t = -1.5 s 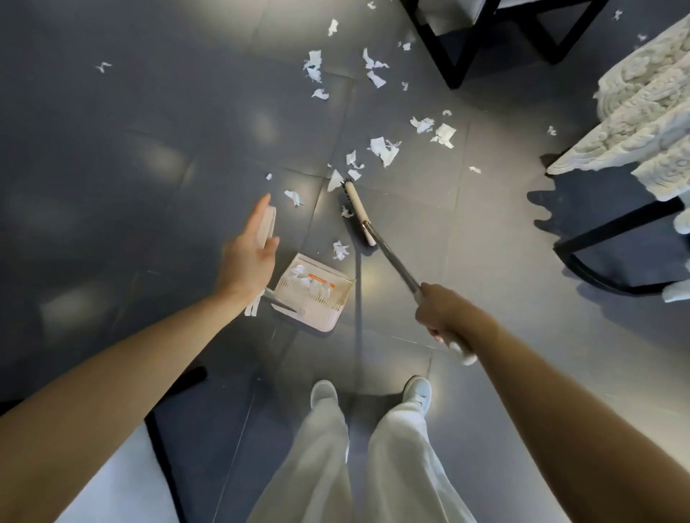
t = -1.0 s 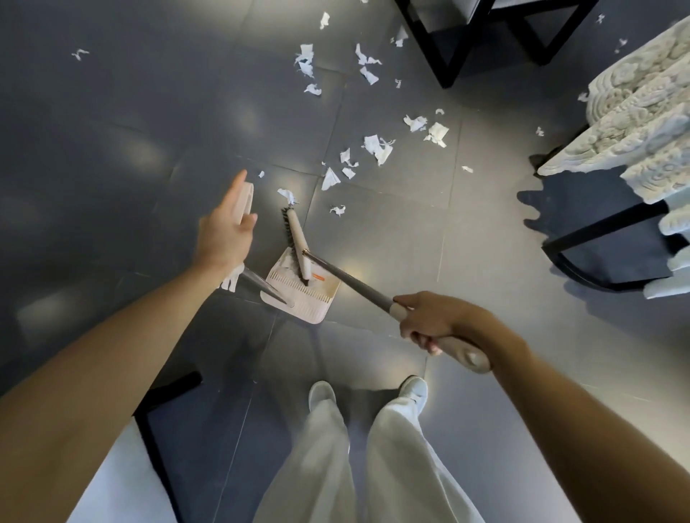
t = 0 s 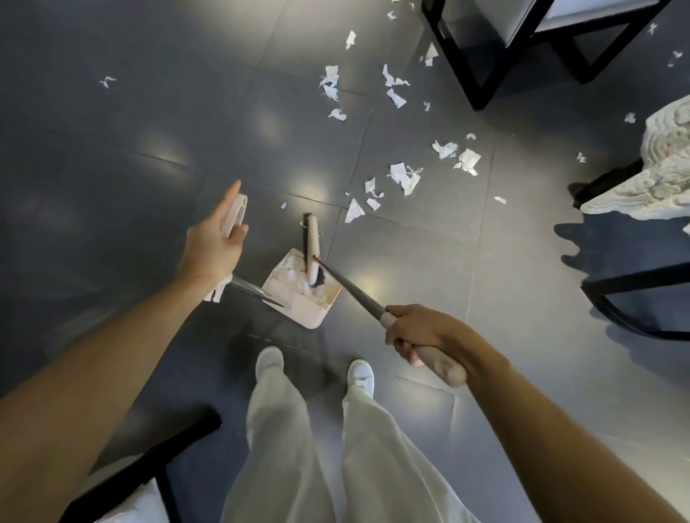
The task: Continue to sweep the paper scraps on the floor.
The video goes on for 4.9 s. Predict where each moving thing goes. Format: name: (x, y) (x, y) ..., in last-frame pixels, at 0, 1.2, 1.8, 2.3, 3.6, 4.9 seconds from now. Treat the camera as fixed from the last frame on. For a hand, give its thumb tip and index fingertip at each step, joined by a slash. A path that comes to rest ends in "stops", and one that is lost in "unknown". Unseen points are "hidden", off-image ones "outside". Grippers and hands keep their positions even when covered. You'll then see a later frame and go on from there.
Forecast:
beige broom with metal shaft: (354, 290) (220, 180) (199, 168) (182, 66) outside outside
long-handled beige dustpan: (301, 291) (162, 206) (164, 171) (161, 112) outside outside
pile of white paper scraps: (301, 276) (163, 193) (165, 158) (161, 100) outside outside
left hand: (244, 222)/(236, 179) (134, 144)/(125, 101) (127, 107)/(120, 66) (96, 55)/(81, 10) outside outside
right hand: (388, 339)/(379, 332) (255, 225)/(256, 221) (221, 200)/(225, 201) (215, 101)/(220, 104) outside outside

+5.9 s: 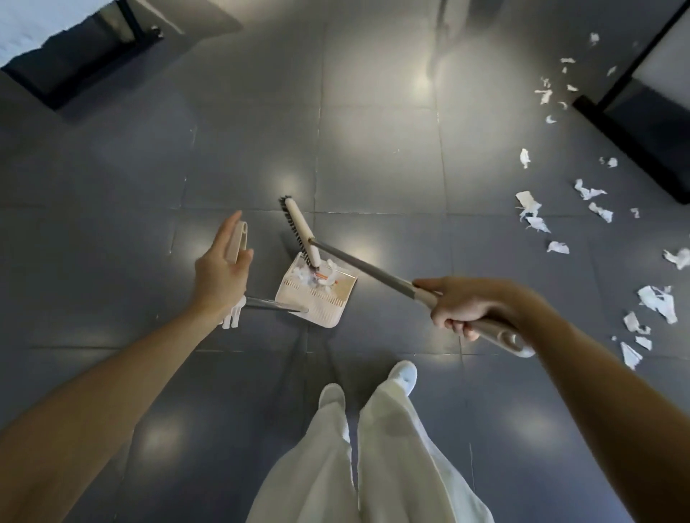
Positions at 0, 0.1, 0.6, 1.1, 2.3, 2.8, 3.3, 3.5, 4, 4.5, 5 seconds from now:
beige broom with metal shaft: (367, 269) (393, 254) (612, 187) outside outside outside outside outside outside outside outside
long-handled beige dustpan: (315, 292) (340, 280) (524, 195) (647, 166) outside outside outside outside outside outside outside
pile of white paper scraps: (317, 276) (341, 263) (529, 185) (652, 159) outside outside outside outside outside outside outside
large crumpled white paper scrap: (658, 302) (658, 302) (658, 302) (658, 302) (658, 302) (658, 302) (658, 302) (658, 302) outside hidden hidden
left hand: (246, 252)/(238, 213) (270, 233)/(262, 193) (476, 140)/(479, 100) (626, 107)/(649, 71) outside outside outside outside outside outside outside
right hand: (441, 321)/(407, 282) (467, 307)/(435, 269) (668, 249)/(636, 236) outside outside outside outside outside outside outside outside

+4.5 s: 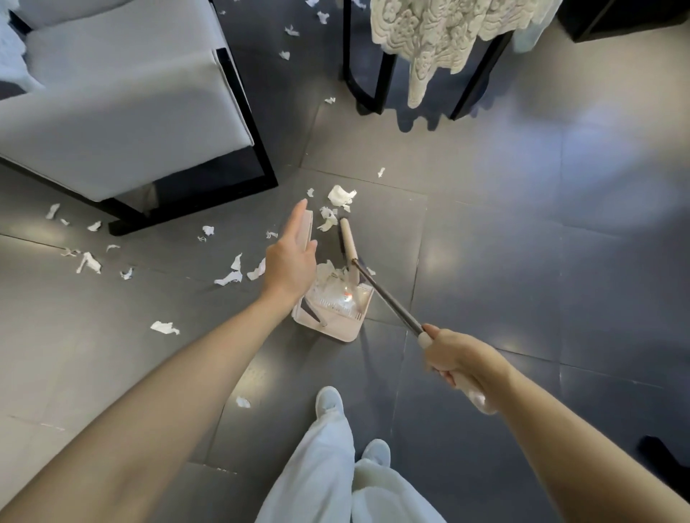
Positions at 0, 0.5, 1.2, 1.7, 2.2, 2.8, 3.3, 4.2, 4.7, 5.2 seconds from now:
beige broom with metal shaft: (390, 301) (430, 252) (418, 118) (386, 163) (360, 156) (353, 210) (269, 208) (229, 237) (174, 193) (198, 271)
long-handled beige dustpan: (333, 306) (346, 283) (378, 180) (364, 177) (345, 205) (326, 254) (249, 311) (198, 323) (161, 281) (162, 321)
pile of white paper scraps: (333, 292) (347, 270) (372, 170) (360, 167) (333, 193) (314, 247) (235, 303) (180, 311) (141, 269) (148, 310)
folded white paper scrap: (342, 196) (342, 196) (342, 196) (341, 189) (339, 168) hidden hidden hidden hidden hidden
left hand: (310, 241)/(299, 199) (307, 224)/(292, 184) (308, 159)/(287, 124) (308, 157)/(285, 122) (279, 197)/(247, 170) (257, 253)/(215, 233) (173, 319)/(123, 300) (102, 316)/(50, 296) (59, 286)/(8, 265) (67, 323)/(15, 308)
right hand: (432, 350)/(416, 323) (514, 312)/(476, 273) (462, 148)/(444, 146) (449, 170)/(421, 173) (415, 168)/(388, 161) (429, 199)/(387, 196) (338, 205)/(308, 206) (300, 229)/(266, 221) (229, 188)/(210, 187) (262, 248)/(235, 255)

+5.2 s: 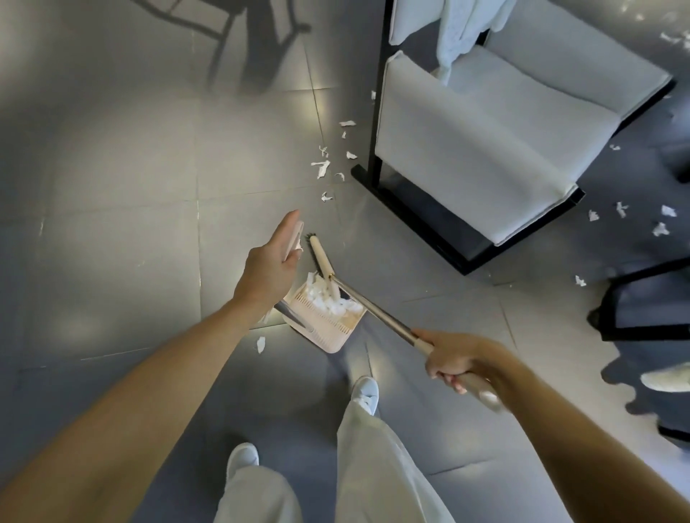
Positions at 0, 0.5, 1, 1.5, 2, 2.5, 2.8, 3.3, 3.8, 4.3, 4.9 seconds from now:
beige broom with metal shaft: (377, 312) (214, 413) (150, 499) (151, 483) (82, 462) (194, 315) (223, 292) (124, 392) (103, 415) (110, 384) (187, 492)
long-handled beige dustpan: (325, 315) (139, 402) outside outside (13, 449) (49, 378) (67, 348) (33, 358) (33, 371) (52, 366) (114, 425)
pile of white paper scraps: (329, 299) (137, 379) (22, 515) (30, 508) (18, 428) (61, 356) (79, 327) (43, 340) (46, 354) (65, 349) (127, 411)
left hand: (295, 248)/(293, 209) (80, 339)/(73, 291) outside outside outside (8, 306)/(14, 260) (27, 281)/(32, 236) (29, 278)/(46, 240) (26, 278)/(47, 241) (45, 275)/(64, 241) (114, 345)/(144, 306)
right hand: (430, 370)/(406, 335) (258, 516)/(254, 445) outside outside/(178, 511) outside/(127, 487) (218, 388)/(225, 355) (247, 344)/(252, 322) (116, 489)/(143, 433) outside/(137, 452) (75, 483)/(116, 426) outside

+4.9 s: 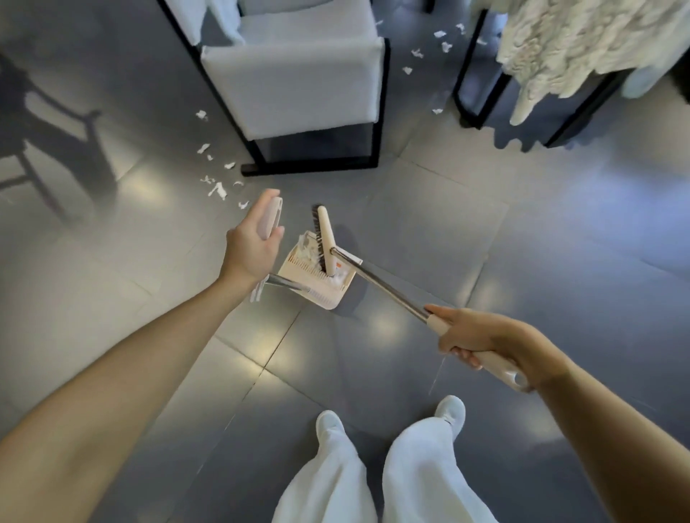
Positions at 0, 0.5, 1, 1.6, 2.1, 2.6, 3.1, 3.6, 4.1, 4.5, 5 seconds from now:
beige broom with metal shaft: (383, 285) (671, 263) outside outside outside outside outside outside outside outside outside
long-handled beige dustpan: (319, 272) (621, 222) outside outside outside outside outside outside outside outside outside
pile of white paper scraps: (318, 258) (633, 201) outside outside outside outside outside outside outside outside outside
left hand: (280, 226)/(276, 191) (614, 145)/(640, 93) outside outside outside outside outside outside outside outside outside
right hand: (443, 348)/(418, 307) outside outside outside outside outside outside outside outside outside outside

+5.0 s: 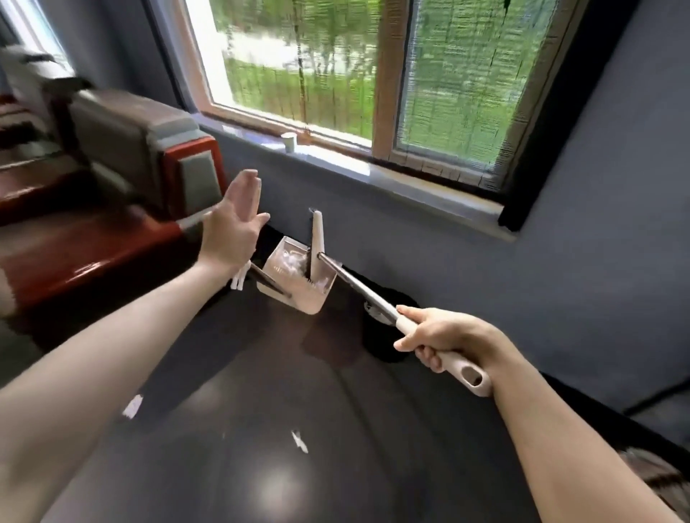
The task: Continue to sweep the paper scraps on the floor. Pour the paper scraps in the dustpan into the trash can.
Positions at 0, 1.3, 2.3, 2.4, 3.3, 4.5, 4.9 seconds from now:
beige broom with metal shaft: (361, 289) (310, 275) (303, 295) (301, 299) (298, 331) (308, 339) (346, 509)
long-handled beige dustpan: (298, 276) (279, 219) (306, 242) (304, 243) (295, 250) (271, 277) (260, 458)
pile of white paper scraps: (294, 262) hidden (298, 258) (298, 261) (285, 274) (285, 274) hidden
left hand: (267, 219)/(253, 175) (288, 229)/(306, 219) (253, 320)/(296, 305) (246, 319)/(289, 308) (240, 318)/(279, 304) (335, 169)/(361, 138) (405, 367)/(446, 351)
right hand: (401, 347)/(387, 313) (285, 318)/(321, 311) (254, 346)/(296, 344) (252, 347)/(294, 346) (254, 366)/(290, 368) (255, 380)/(298, 386) outside

